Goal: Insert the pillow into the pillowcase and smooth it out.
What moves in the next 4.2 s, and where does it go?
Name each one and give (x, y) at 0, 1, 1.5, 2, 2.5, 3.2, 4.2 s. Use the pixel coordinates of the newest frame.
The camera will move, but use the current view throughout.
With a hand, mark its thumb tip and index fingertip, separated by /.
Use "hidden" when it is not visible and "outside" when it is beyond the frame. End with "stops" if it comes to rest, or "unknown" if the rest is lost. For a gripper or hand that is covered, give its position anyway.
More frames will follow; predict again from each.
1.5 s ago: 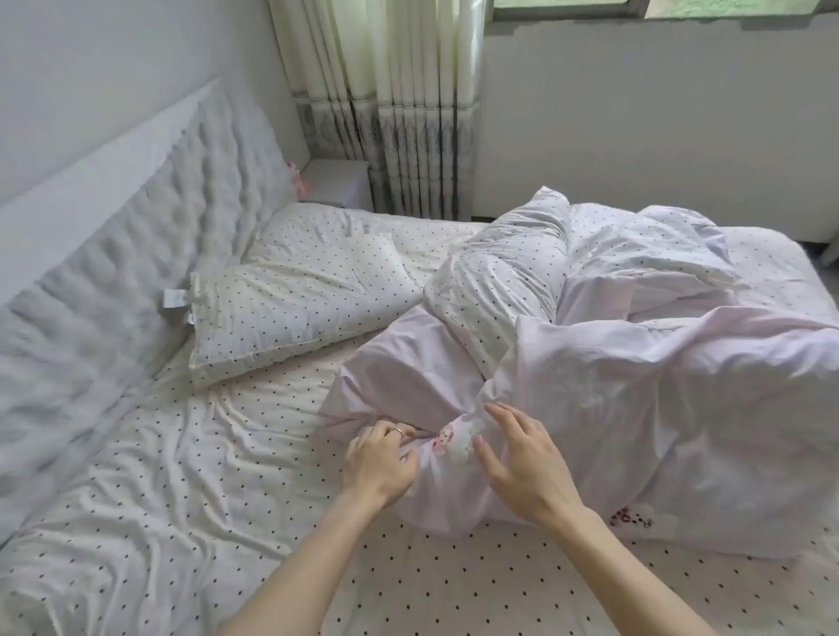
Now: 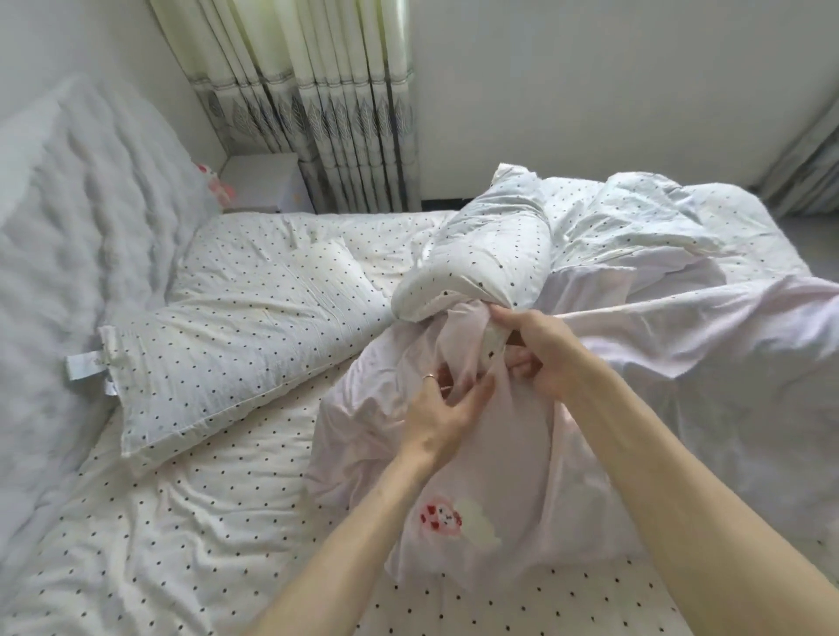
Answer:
polka-dot duvet with pink underside: (564, 354) (610, 395) (600, 396) (526, 436) (429, 534) (444, 569) outside
left hand: (487, 378)/(465, 382) (353, 444)/(381, 445) (364, 452)/(368, 479) (176, 465)/(204, 482) (87, 504)/(117, 532) (101, 546)/(148, 540) outside
right hand: (488, 311)/(500, 327) (489, 475)/(487, 392) (393, 547)/(403, 522) (408, 487)/(429, 477) outside/(411, 562) outside/(331, 628) outside

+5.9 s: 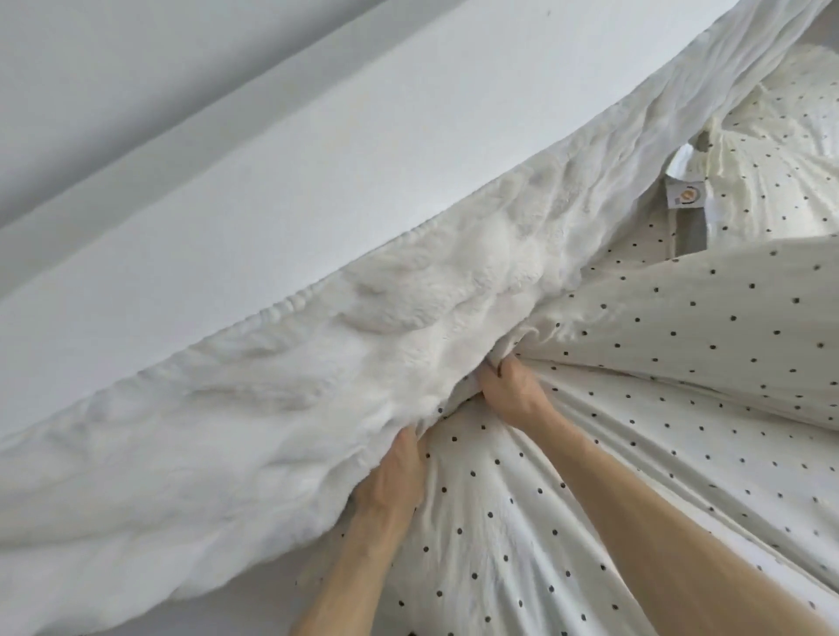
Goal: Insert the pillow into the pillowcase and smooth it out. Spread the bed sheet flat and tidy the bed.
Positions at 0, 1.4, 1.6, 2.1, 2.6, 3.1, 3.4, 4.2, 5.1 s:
polka-dot duvet with pink underside: (655, 420) outside outside outside outside outside outside outside outside
left hand: (423, 425)/(416, 419) outside outside outside outside outside outside unknown
right hand: (482, 359)/(488, 371) outside outside outside outside outside outside unknown

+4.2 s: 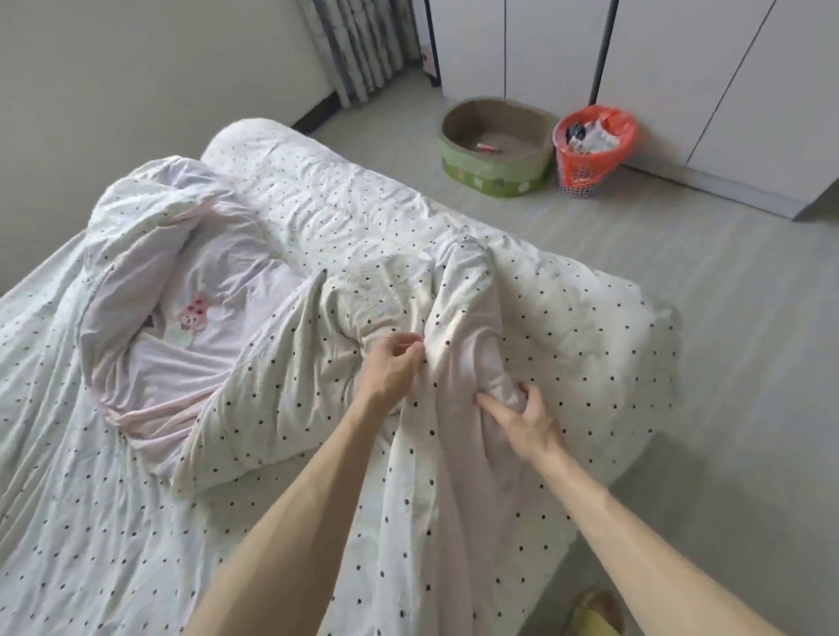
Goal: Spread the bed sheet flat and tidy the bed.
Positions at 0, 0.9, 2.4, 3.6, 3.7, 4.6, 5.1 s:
polka-dot duvet with pink underside: (249, 420) (336, 438) (434, 280) (351, 456) (329, 482) outside outside
left hand: (422, 345)/(425, 340) (601, 397)/(561, 408) (628, 203)/(617, 186) outside outside outside outside
right hand: (477, 391)/(515, 383) (694, 410)/(714, 400) (683, 260)/(712, 259) (690, 487)/(725, 508) (676, 541)/(694, 532) outside outside

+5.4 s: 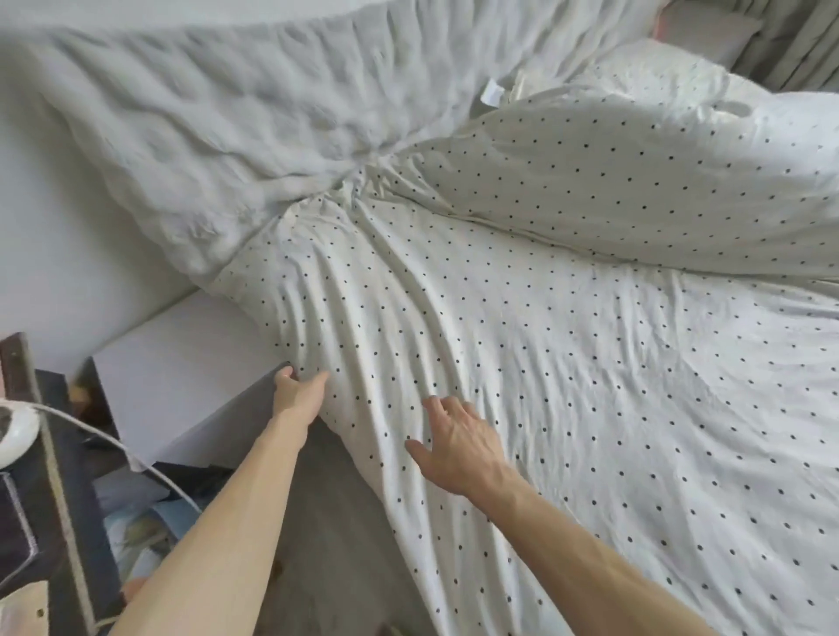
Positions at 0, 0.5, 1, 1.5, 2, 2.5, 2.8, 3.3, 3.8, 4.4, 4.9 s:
polka-dot duvet with pink underside: (616, 341) (546, 317) (576, 332) (695, 402) outside outside outside outside outside outside outside
left hand: (324, 368)/(290, 367) (249, 268)/(243, 292) (346, 319)/(365, 293) (496, 508)/(540, 486) outside outside outside outside unknown
right hand: (409, 435)/(427, 401) (315, 351)/(327, 337) (342, 371)/(380, 332) (529, 619)/(607, 613) outside outside outside unknown

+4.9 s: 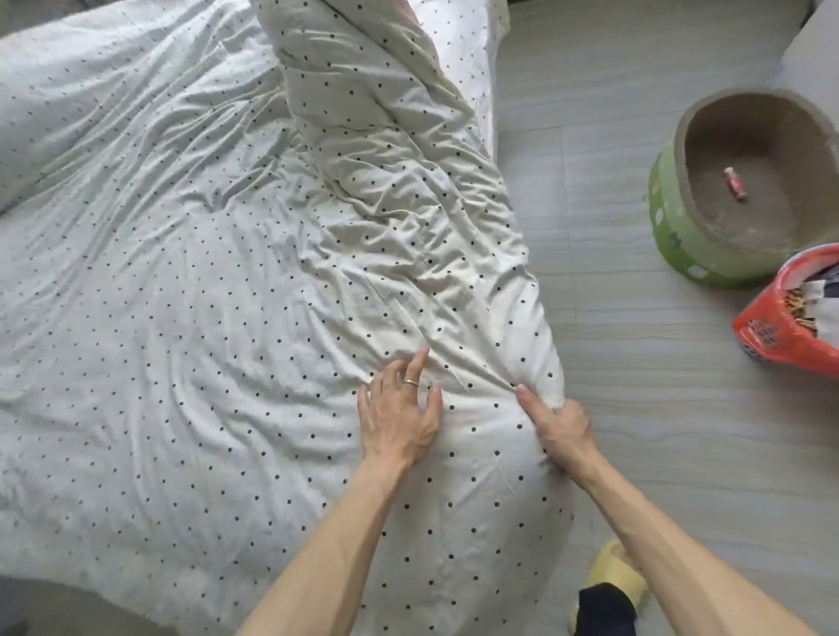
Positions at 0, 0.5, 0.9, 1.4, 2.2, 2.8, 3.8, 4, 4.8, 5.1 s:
polka-dot duvet with pink underside: (236, 288) (248, 283) (239, 276) (239, 276) (239, 276) outside outside outside (267, 145) (267, 145)
left hand: (436, 385)/(422, 342) (493, 461)/(477, 420) (498, 341)/(476, 308) (447, 150)/(424, 135) outside outside outside outside outside outside
right hand: (515, 389)/(526, 420) (574, 454)/(602, 435) (578, 290)/(587, 272) (531, 110)/(546, 109) outside outside outside outside outside outside

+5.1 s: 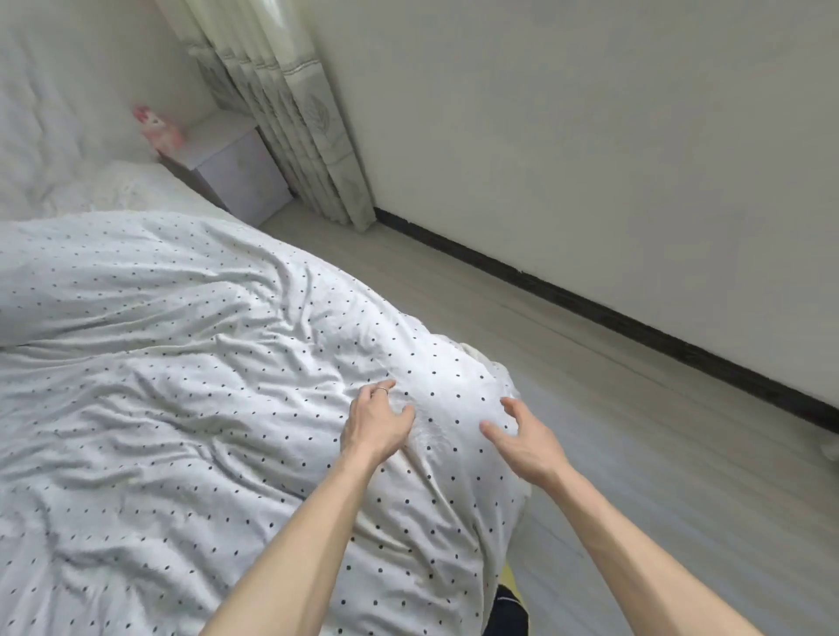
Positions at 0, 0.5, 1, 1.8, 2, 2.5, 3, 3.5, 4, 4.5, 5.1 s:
polka-dot duvet with pink underside: (210, 420) (238, 381) (203, 409) (211, 350) (177, 324) (143, 281) (137, 270) (76, 226) (12, 244) outside (31, 205)
left hand: (410, 405)/(393, 385) (419, 294)/(415, 312) (404, 334)/(389, 329) (348, 269)/(325, 273) (309, 255)/(276, 267) (262, 249)/(254, 256) (260, 235)/(256, 239) (167, 194)/(152, 207) (112, 223)/(112, 232) (55, 204)/(61, 211) (151, 169)/(141, 181)
right hand: (483, 420)/(501, 396) (483, 305)/(506, 325) (434, 302)/(449, 321) (366, 252)/(379, 259) (314, 236)/(326, 244) (237, 208)/(246, 215) (272, 214)/(279, 214) (189, 186)/(198, 194) (133, 199)/(133, 212) (31, 192)/(29, 199) (171, 158)/(170, 160)

